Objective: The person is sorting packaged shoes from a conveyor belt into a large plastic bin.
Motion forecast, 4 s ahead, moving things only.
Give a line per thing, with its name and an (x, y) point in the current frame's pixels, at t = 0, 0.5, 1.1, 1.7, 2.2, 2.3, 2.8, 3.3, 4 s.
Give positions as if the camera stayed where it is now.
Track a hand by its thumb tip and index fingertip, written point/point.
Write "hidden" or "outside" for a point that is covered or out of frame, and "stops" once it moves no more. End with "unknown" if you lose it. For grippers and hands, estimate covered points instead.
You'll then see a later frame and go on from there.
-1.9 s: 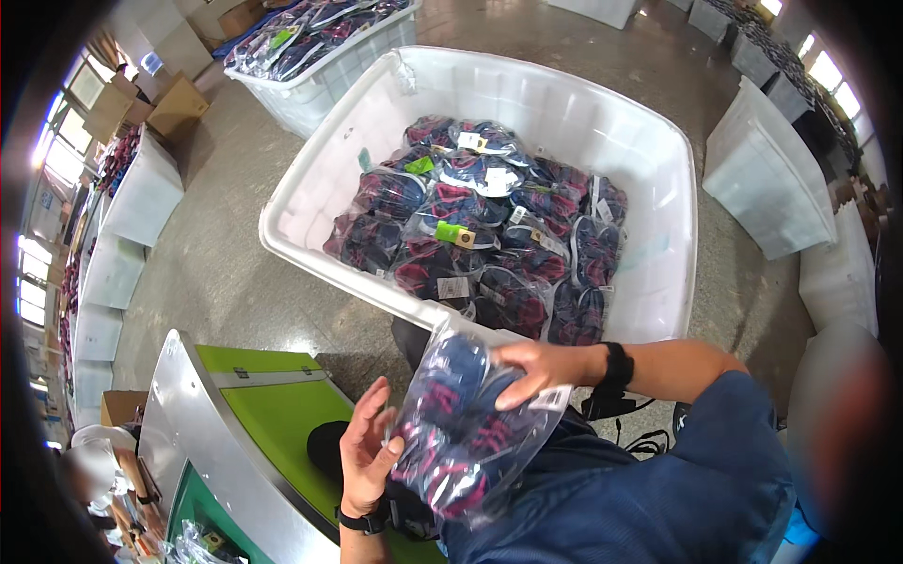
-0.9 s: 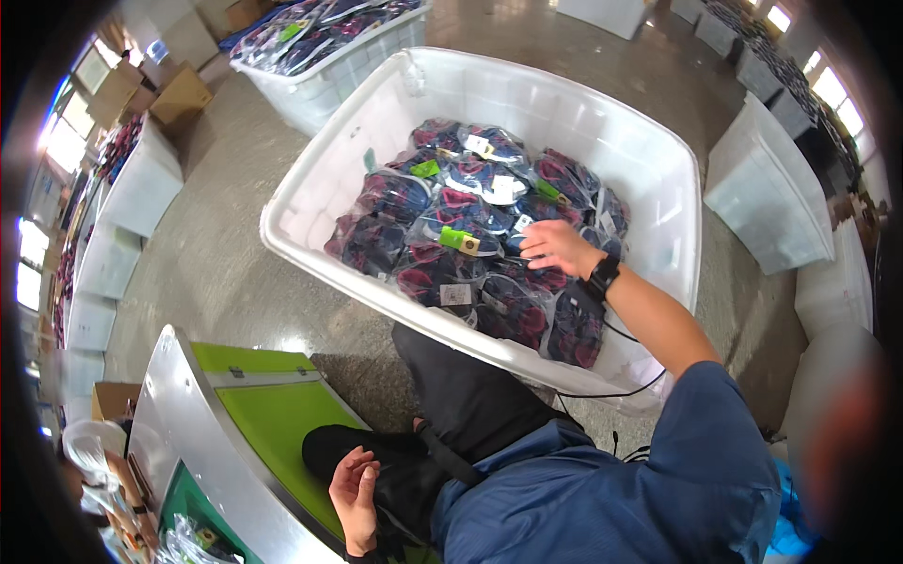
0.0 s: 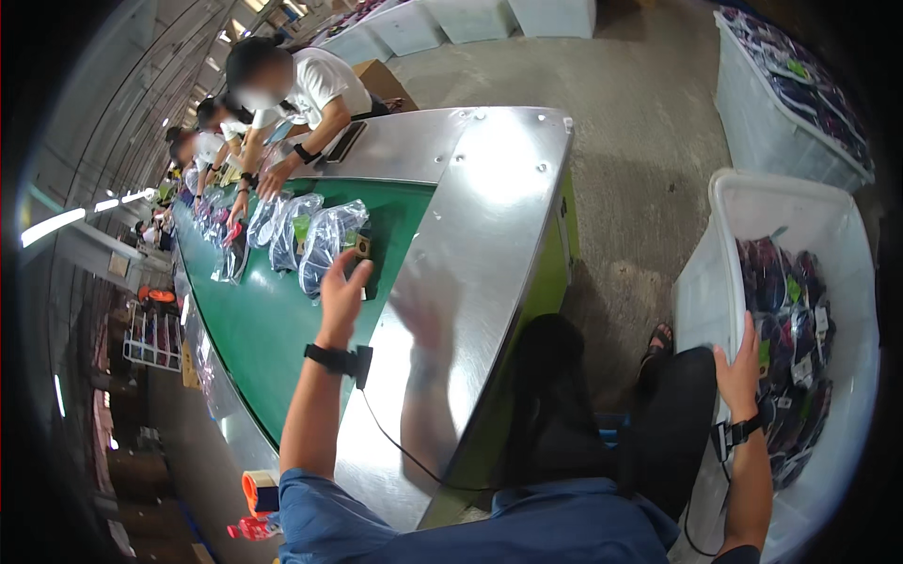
bagged navy and pink shoes: (333, 243) (353, 241) (393, 315) (491, 324) (699, 511) (725, 507) (803, 429) (792, 421) (801, 416)
left hand: (367, 264)/(357, 250) (329, 262)/(335, 267) (324, 334)/(340, 317) (422, 340)/(436, 317) (650, 472)/(671, 417) (661, 461)/(678, 404) (559, 375)/(564, 343) (457, 321)/(462, 316) (449, 305)/(459, 313)
right hand: (725, 349)/(752, 312) (723, 354)/(752, 316) (721, 349)/(751, 312) (727, 356)/(751, 325) (714, 451)/(690, 446) (748, 457)/(728, 451) (818, 467)/(807, 472) (766, 425)/(783, 420) (787, 402)/(801, 400)

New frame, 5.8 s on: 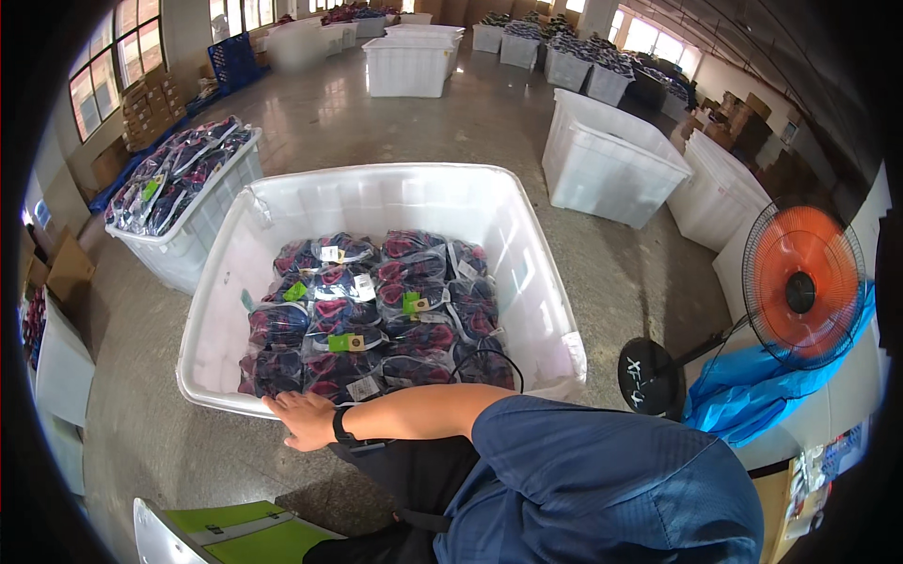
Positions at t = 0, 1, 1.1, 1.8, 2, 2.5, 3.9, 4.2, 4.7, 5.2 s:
bagged navy and pink shoes: hidden hidden hidden hidden hidden outside (411, 313) (412, 326) (412, 323) (388, 316)
right hand: (292, 439)/(269, 395) (305, 413)/(271, 378) (306, 412)/(272, 377) (310, 415)/(274, 380) (306, 416)/(271, 381) (303, 416)/(272, 381) (444, 276)/(441, 295) (437, 332)/(436, 318) (409, 370)/(398, 339) (336, 449)/(309, 421)

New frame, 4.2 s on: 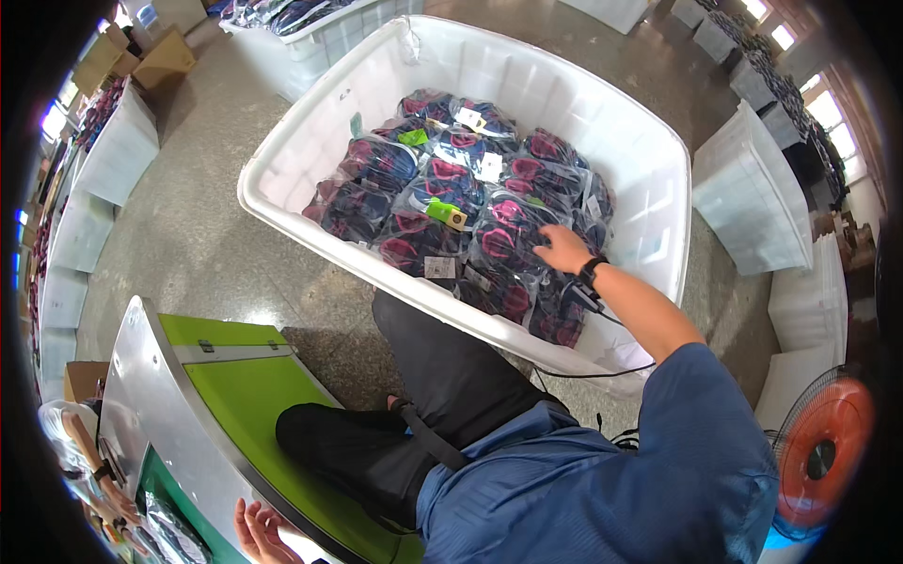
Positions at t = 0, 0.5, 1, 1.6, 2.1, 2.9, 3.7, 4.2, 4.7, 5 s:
bagged navy and pink shoes: (175, 533) (175, 533) (175, 533) (194, 526) (192, 527) (209, 500) (456, 436) (530, 214) (487, 284) (484, 284)
left hand: (251, 516)/(246, 500) (238, 521)/(244, 512) (242, 527)/(235, 511) (196, 531)/(186, 537) (231, 530)/(212, 531) (216, 561)/(209, 535) (377, 469)/(417, 442) (216, 490)/(227, 463) (227, 511)/(232, 493) (220, 495)/(227, 482)
right hand: (535, 252)/(540, 237) (485, 272)/(490, 236) (379, 327)/(366, 283) (397, 315)/(377, 263) (396, 319)/(378, 265) (394, 310)/(373, 261) (469, 387)/(459, 358) (593, 196)/(581, 189) (520, 292)/(527, 286) (506, 270)/(513, 248)

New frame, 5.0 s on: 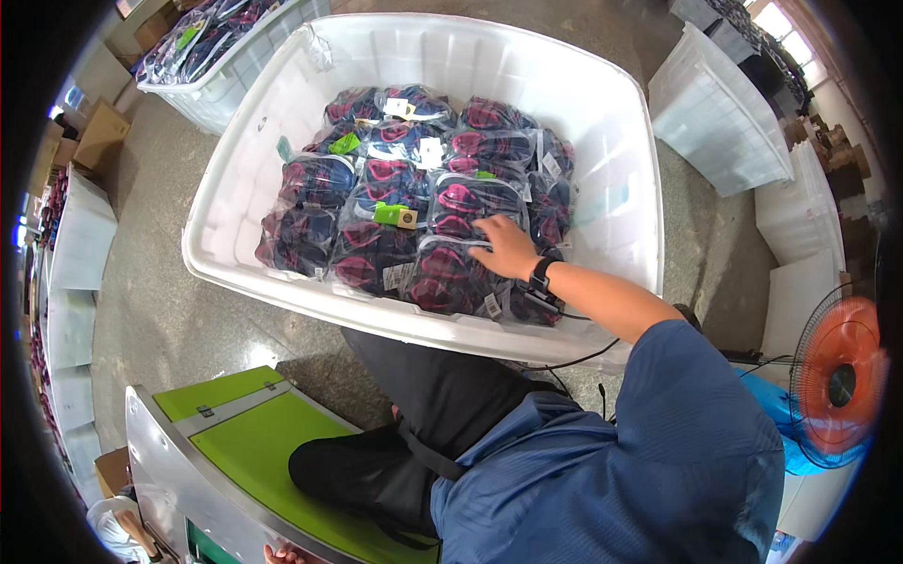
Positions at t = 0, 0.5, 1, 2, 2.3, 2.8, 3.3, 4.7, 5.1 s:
bagged black and red shoes: outside outside outside outside outside outside outside (233, 519) (294, 501)
left hand: (260, 547)/(262, 532) (272, 557)/(271, 543) (273, 558)/(271, 544) (278, 555)/(277, 544) outside/(254, 560) (237, 563)/outside outside (267, 546)/(258, 509) (302, 527)/(296, 487)
right hand: (473, 257)/(477, 232) (440, 294)/(436, 274) (431, 479)/(403, 453) (438, 367)/(422, 349) (452, 348)/(437, 331) (447, 351)/(439, 332) (443, 355)/(437, 343) (378, 393)/(349, 353) (306, 447)/(291, 435)

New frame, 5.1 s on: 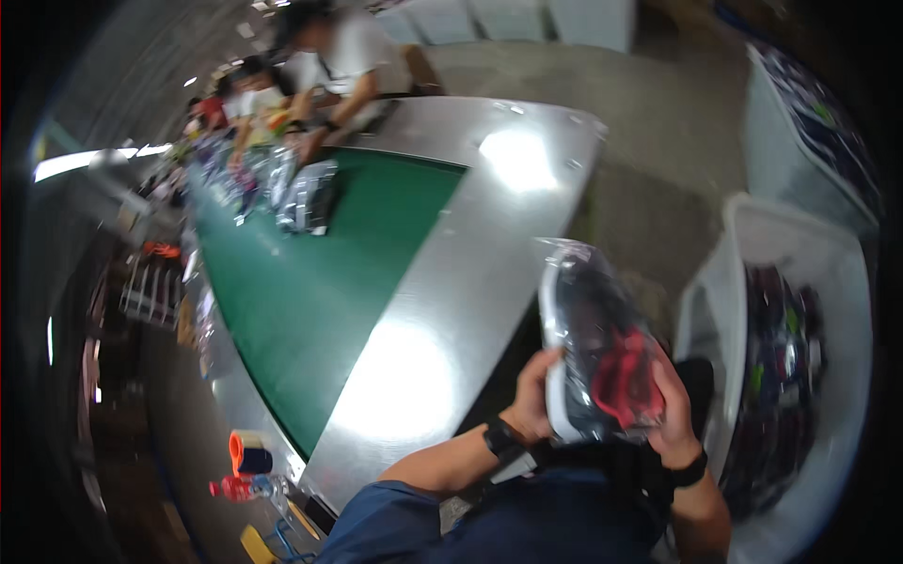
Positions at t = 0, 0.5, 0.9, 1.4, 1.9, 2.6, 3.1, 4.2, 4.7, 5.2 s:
bagged black and red shoes: (600, 345) (623, 342) (646, 327) (613, 318) (526, 147) (522, 140) stops
bagged navy and pink shoes: (308, 196) (308, 196) (308, 196) (308, 196) (308, 196) (313, 201) (346, 190) (385, 299) (399, 293) (614, 405)
left hand: (554, 346)/(593, 338) (548, 338)/(589, 338) (582, 373)/(577, 328) (549, 328)/(567, 314) (481, 162)/(475, 167) (327, 212)/(301, 211) (347, 194)/(320, 177) (331, 305)/(327, 289) (353, 300)/(363, 289) (514, 364)/(536, 338)
right hand: (658, 361)/(643, 335) (656, 377)/(675, 337) (634, 401)/(700, 342) (683, 374)/(716, 328) (720, 367)/(745, 342) (731, 376)/(749, 353) unknown

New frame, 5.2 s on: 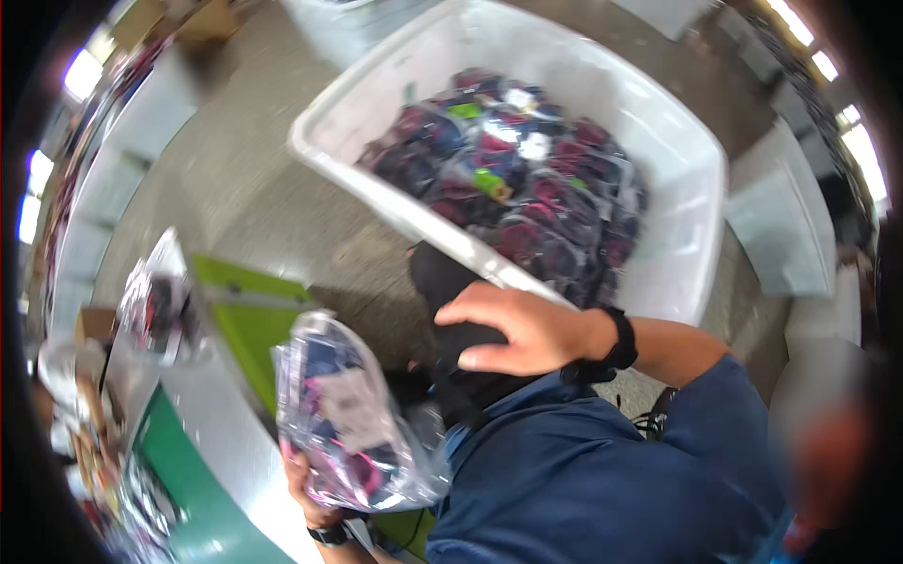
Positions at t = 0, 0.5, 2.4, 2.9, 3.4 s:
bagged navy and pink shoes: (353, 419) (486, 378) (642, 250) (667, 178) (668, 187)
left hand: (299, 459)/(301, 415) (411, 391)/(432, 372) (368, 383)/(380, 359) (360, 377)/(375, 359) (357, 375)/(371, 355)
right hand: (474, 357)/(450, 317) (485, 466)/(453, 410) (649, 265)/(662, 247) (657, 199)/(678, 184) (546, 282)/(539, 250)

